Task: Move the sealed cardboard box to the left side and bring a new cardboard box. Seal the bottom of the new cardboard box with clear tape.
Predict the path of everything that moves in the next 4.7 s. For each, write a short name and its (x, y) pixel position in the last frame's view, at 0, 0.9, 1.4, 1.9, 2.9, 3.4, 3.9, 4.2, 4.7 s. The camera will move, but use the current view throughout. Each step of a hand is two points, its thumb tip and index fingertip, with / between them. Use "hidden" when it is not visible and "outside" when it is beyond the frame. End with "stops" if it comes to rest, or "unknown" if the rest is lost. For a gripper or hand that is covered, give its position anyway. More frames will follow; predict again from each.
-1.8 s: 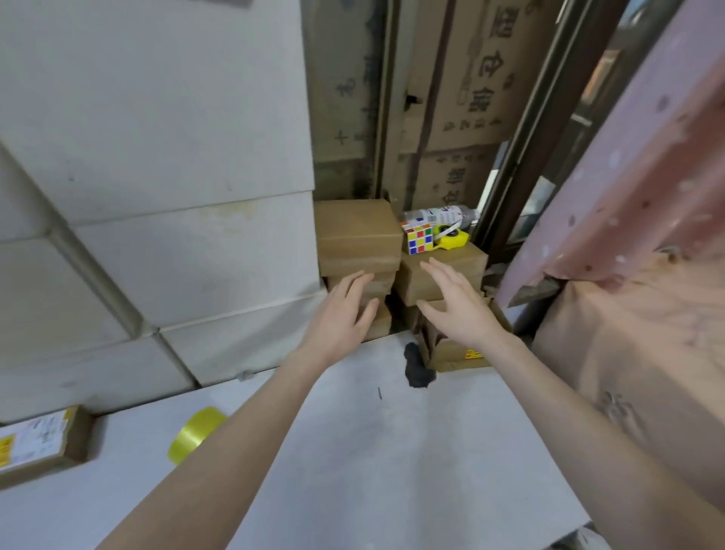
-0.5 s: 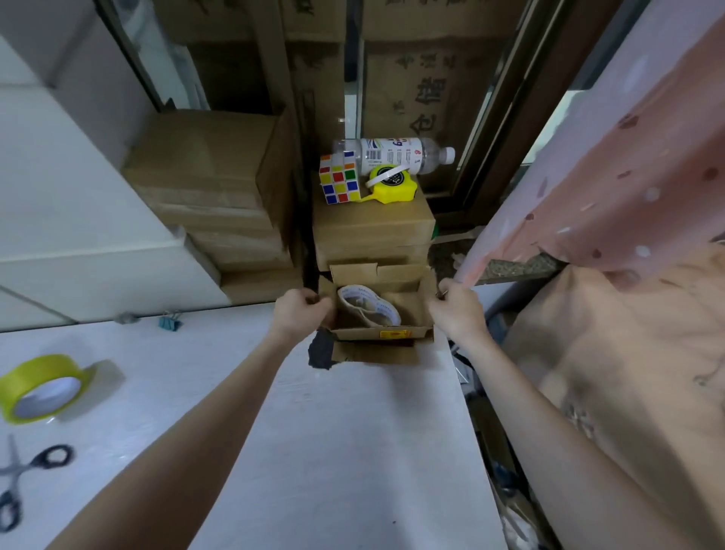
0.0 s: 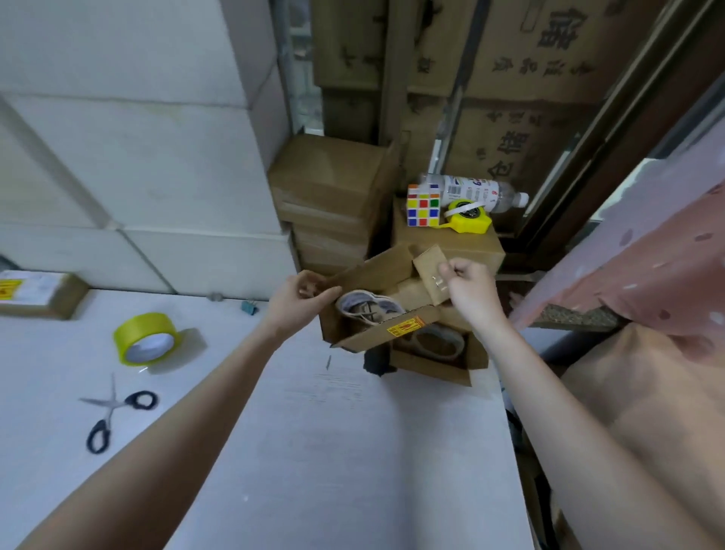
small open cardboard box with crushed tape cores: (379, 302) (73, 305) (55, 330) (21, 348) (27, 360) stops
yellow tape roll: (147, 340) (147, 340) (147, 340) (147, 340) (147, 340) (136, 351) (68, 276) outside outside
left hand: (342, 287)/(330, 285) (65, 278)/(14, 300) (8, 316)/outside outside (25, 320)/(43, 307) (34, 313)/(56, 302) outside/(27, 258) outside outside
right hand: (442, 264)/(436, 287) (113, 259)/(130, 276) (102, 298)/(106, 309) (70, 335)/(64, 334) (116, 353)/(122, 308) (134, 352)/(131, 331) (51, 297)/(58, 260) outside outside

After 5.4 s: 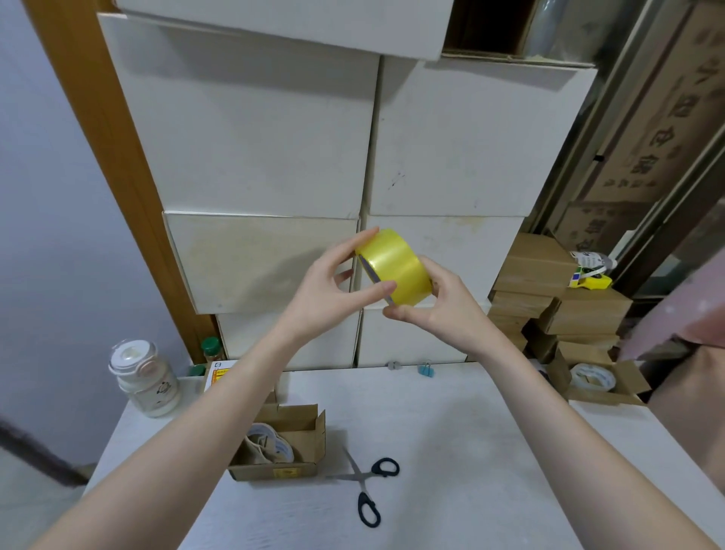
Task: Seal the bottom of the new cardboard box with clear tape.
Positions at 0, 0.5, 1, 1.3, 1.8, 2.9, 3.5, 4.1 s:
small open cardboard box with crushed tape cores: (279, 443) (279, 443) (279, 443) (279, 443) (279, 443) (279, 443) (299, 433) (302, 424)
yellow tape roll: (394, 268) (392, 262) (378, 276) (374, 270) (373, 296) (335, 456) (353, 483) (373, 511)
left hand: (394, 284)/(379, 229) (371, 221)/(379, 220) (375, 230)/(381, 238) (359, 217)/(371, 224) (347, 208)/(355, 216) (271, 353)/(275, 349) (271, 454)/(299, 450) (332, 459)/(325, 461)
right hand: (380, 308)/(387, 277) (368, 304)/(381, 262) (375, 252)/(364, 258) (370, 245)/(355, 243) (361, 265)/(354, 280) (323, 416)/(319, 416) (343, 434)/(344, 433) (360, 457)/(363, 457)

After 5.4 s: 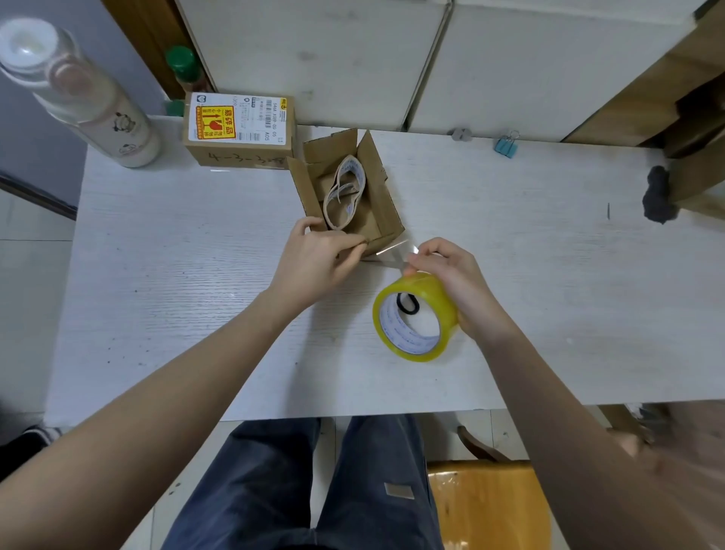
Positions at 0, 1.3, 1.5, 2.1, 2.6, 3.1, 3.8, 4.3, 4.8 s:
yellow tape roll: (415, 318) (386, 321) (389, 321) (389, 320) (390, 324) (383, 315) (381, 287) (374, 275) (375, 282)
left hand: (358, 241)/(361, 246) (356, 271)/(346, 246) (358, 270)/(345, 247) (360, 268)/(369, 246) (350, 278)/(361, 246) (350, 269)/(367, 248) (343, 253)/(366, 243) (367, 221)/(371, 231) (363, 211)/(369, 219)
right hand: (405, 255)/(414, 261) (376, 262)/(387, 268) (375, 262)/(386, 269) (374, 263)/(386, 269) (376, 263)/(405, 266) (372, 270)/(374, 277) (362, 257)/(379, 247) (360, 237)/(382, 235) (371, 247)/(361, 265)

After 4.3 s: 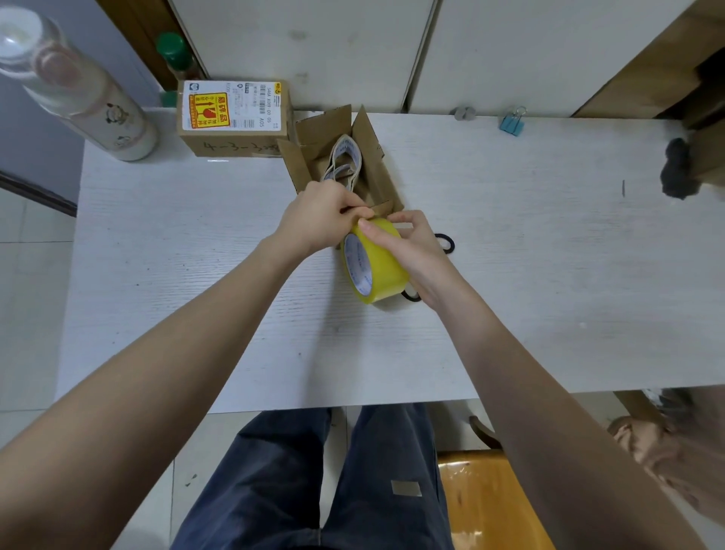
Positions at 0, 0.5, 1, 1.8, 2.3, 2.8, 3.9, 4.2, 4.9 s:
small open cardboard box with crushed tape cores: (344, 177) (353, 171) (360, 158) (362, 146) (375, 141) (372, 149) (362, 152) stops
yellow tape roll: (375, 261) (375, 268) (377, 262) (378, 255) (365, 251) (355, 258) (310, 242) stops
black-handled scissors: (416, 257) (416, 257) (416, 257) (416, 257) (416, 257) (406, 251) (384, 242) (377, 237) (367, 225)
left hand: (366, 206)/(371, 216) (361, 195)/(369, 203) (375, 170)/(377, 180) (380, 201)/(352, 202) (379, 182)/(363, 188) (353, 196)/(337, 191) (330, 203)/(344, 181) stops
right hand: (359, 222)/(382, 220) (370, 232)/(361, 252) (367, 222)/(360, 244) (371, 212)/(363, 238) (362, 194)/(357, 222) (405, 265)/(425, 241) (380, 246)/(395, 279) (371, 238)/(391, 270) (365, 230)/(381, 255)

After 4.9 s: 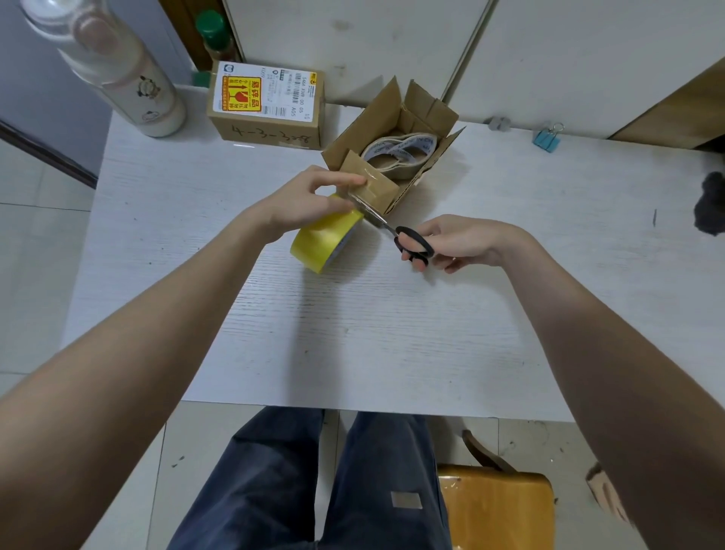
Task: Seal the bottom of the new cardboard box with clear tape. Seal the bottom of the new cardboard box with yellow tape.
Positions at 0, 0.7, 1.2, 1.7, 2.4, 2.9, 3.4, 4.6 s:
small open cardboard box with crushed tape cores: (392, 152) (397, 149) (397, 149) (394, 147) (399, 144) (408, 160) (402, 157) (437, 174)
yellow tape roll: (326, 238) (322, 245) (317, 248) (318, 241) (319, 238) (316, 237) (302, 197) hidden
black-handled scissors: (391, 228) (403, 247) (409, 263) stops
left hand: (355, 199)/(373, 176) (349, 214)/(362, 179) (347, 213)/(358, 202) (351, 207)/(358, 196) (351, 199)/(362, 197) (348, 202)/(347, 184) (330, 141)/(325, 80) unknown
right hand: (389, 233)/(401, 260) (401, 266)/(425, 269) (427, 202)/(428, 206) (352, 186)/(378, 188) (371, 193)/(376, 193) (358, 169)/(368, 186) (381, 76)/(374, 121) unknown

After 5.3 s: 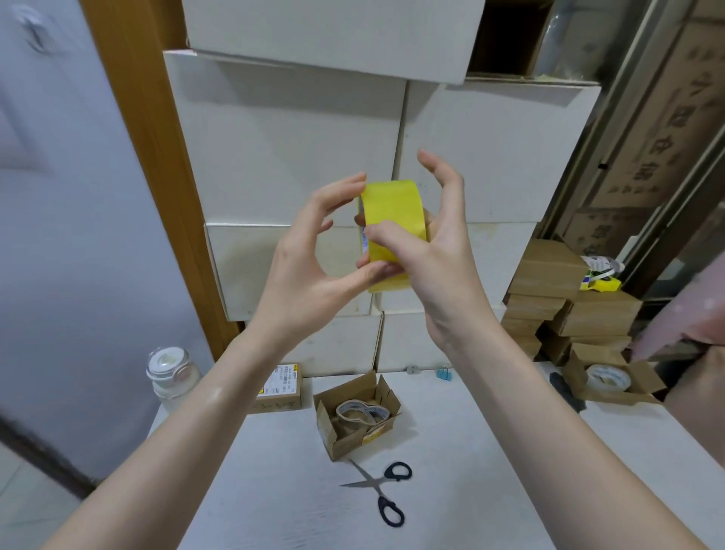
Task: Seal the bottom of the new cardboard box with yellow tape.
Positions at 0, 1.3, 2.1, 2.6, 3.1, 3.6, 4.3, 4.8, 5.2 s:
yellow tape roll: (394, 232) (383, 234) (418, 240) (401, 274) (383, 336) (401, 413) (398, 485) (386, 489) (394, 485)
left hand: (397, 258)/(364, 186) (359, 193)/(368, 197) (390, 216)/(391, 208) (383, 228)/(385, 230) (373, 265)/(371, 270) (379, 346)/(377, 349) (363, 403)/(369, 407) (359, 405)/(363, 407) (357, 414)/(359, 413)
right hand: (370, 232)/(411, 156) (365, 250)/(427, 154) (386, 251)/(408, 241) (386, 254)/(402, 278) (378, 316)/(373, 319) (384, 388)/(385, 405) (375, 446)/(389, 441) (372, 452)/(371, 434) (377, 449)/(372, 437)

